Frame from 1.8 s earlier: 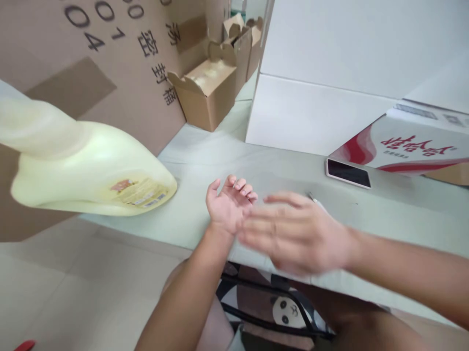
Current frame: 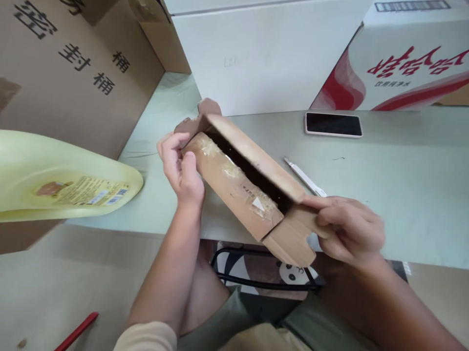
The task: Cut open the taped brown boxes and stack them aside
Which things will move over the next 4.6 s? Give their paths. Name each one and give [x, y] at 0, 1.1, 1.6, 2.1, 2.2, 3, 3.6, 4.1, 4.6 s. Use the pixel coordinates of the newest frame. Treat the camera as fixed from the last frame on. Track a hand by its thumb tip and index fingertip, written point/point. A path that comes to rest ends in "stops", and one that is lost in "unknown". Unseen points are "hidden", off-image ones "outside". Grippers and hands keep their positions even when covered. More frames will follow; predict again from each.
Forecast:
brown cardboard box with clear tape: [245, 183] [246, 185] [243, 176] [240, 182] [240, 186] [243, 185] [248, 146] [307, 154] [274, 173]
right hand: [320, 217]/[319, 231] [310, 219]/[313, 228] [295, 204]/[313, 186] [291, 210]/[293, 210] [291, 213]/[291, 210] [300, 212]/[302, 194] [303, 238]/[304, 193] [330, 214]/[318, 183] [301, 226]/[290, 192]

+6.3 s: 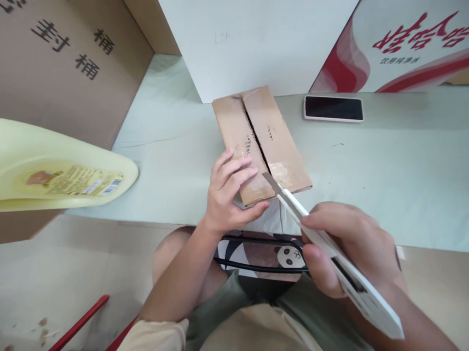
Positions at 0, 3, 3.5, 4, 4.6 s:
brown cardboard box with clear tape: [260, 146] [252, 159] [273, 161] [291, 152] [245, 147]

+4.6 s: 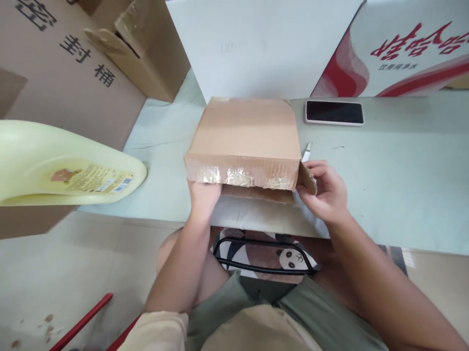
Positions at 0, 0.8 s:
brown cardboard box with clear tape: [248, 148] [245, 138]
left hand: [222, 170]/[210, 165] [211, 158]/[196, 144]
right hand: [297, 187]/[303, 183] [319, 170]/[314, 162]

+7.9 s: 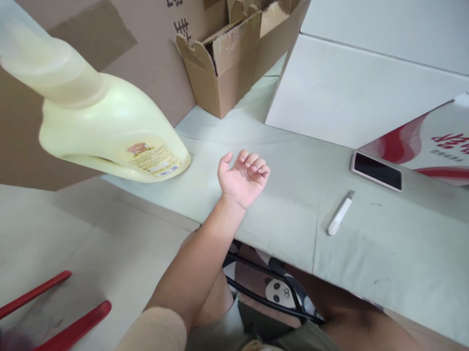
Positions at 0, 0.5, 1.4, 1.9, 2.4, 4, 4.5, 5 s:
brown cardboard box with torn seam: [224, 66] [224, 66] [203, 70] [233, 89] [353, 205] [310, 187] [373, 174] [366, 194]
left hand: [232, 151]/[239, 166] [230, 151]/[238, 165] [215, 149]/[218, 158] [203, 148]/[208, 154] unknown

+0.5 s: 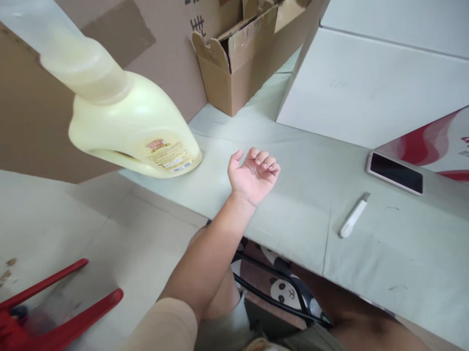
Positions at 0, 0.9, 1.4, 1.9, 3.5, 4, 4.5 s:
brown cardboard box with torn seam: [236, 66] [217, 65] [248, 84] [371, 204] [322, 185] [391, 173] [382, 194]
left hand: [242, 147]/[250, 161] [227, 145]/[231, 154] [215, 144]/[221, 150] unknown

